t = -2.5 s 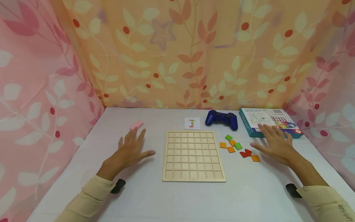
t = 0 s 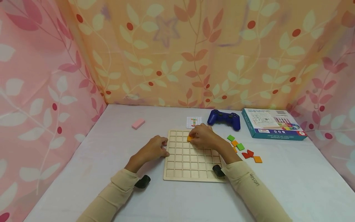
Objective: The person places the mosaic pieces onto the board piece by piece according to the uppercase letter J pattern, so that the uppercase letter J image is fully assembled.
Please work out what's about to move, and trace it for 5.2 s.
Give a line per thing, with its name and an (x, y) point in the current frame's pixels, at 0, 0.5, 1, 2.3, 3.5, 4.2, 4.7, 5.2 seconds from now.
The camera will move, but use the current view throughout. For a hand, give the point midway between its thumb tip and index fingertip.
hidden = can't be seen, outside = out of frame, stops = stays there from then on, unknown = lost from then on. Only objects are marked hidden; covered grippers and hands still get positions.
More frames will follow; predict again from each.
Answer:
orange square tile: hidden hidden hidden hidden (235, 141) (218, 140) (205, 139) (200, 139)
right hand: (189, 141) (184, 140) (184, 140) (226, 141) (234, 142) (217, 142) (205, 141) (198, 140)

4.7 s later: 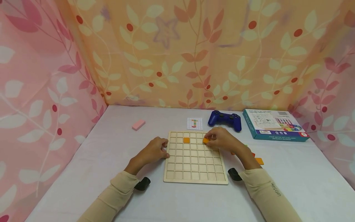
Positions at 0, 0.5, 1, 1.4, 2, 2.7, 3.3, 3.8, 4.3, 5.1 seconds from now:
green square tile: (232, 139) (232, 139) (232, 139) (232, 139) (232, 139) (228, 139) (207, 138) (197, 140) (193, 141) (193, 141)
right hand: (205, 142) (199, 141) (200, 141) (214, 137) (231, 140) (226, 139) (207, 140) (196, 141) (193, 142) (194, 144)

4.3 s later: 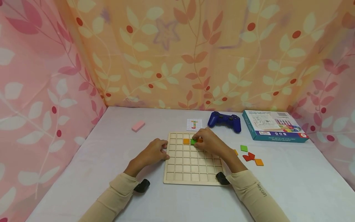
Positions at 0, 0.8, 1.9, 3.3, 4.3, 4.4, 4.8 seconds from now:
orange square tile: (236, 152) (236, 152) hidden hidden (234, 152) (232, 151) (220, 148)
right hand: (193, 143) (194, 145) (194, 146) (228, 151) (232, 154) (231, 153) (219, 149)

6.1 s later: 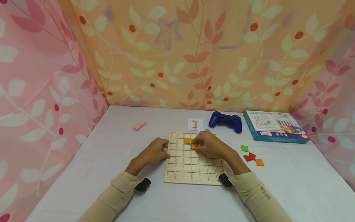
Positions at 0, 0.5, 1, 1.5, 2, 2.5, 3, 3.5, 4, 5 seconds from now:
green square tile: (245, 148) (245, 148) (245, 148) (245, 148) (245, 148) (245, 147) (233, 147) (217, 148) (202, 149) (194, 153)
right hand: (193, 148) (194, 149) (210, 147) (230, 146) (243, 149) (244, 151) (232, 149) (216, 150) (201, 151) (194, 156)

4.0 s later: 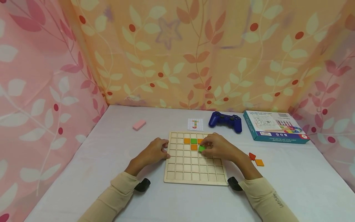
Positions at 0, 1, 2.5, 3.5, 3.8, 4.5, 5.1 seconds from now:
green square tile: (201, 149) (194, 153) stops
orange square tile: (260, 162) (260, 162) hidden (260, 163) (260, 163) (237, 158) (214, 155)
right hand: (201, 151) (193, 156) (235, 154) (259, 165) (260, 166) (236, 160) (212, 157)

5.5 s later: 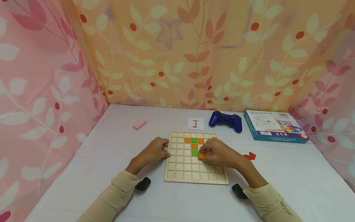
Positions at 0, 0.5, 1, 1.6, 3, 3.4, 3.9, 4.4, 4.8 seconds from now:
orange square tile: (202, 155) (196, 159) stops
red mosaic piece: (252, 155) (252, 155) (252, 155) hidden (250, 151) (249, 151) (248, 149) (235, 146) (221, 150)
right hand: (200, 158) (194, 161) (194, 162) (220, 149) (248, 153) (248, 154) (246, 152) (233, 148) (218, 152)

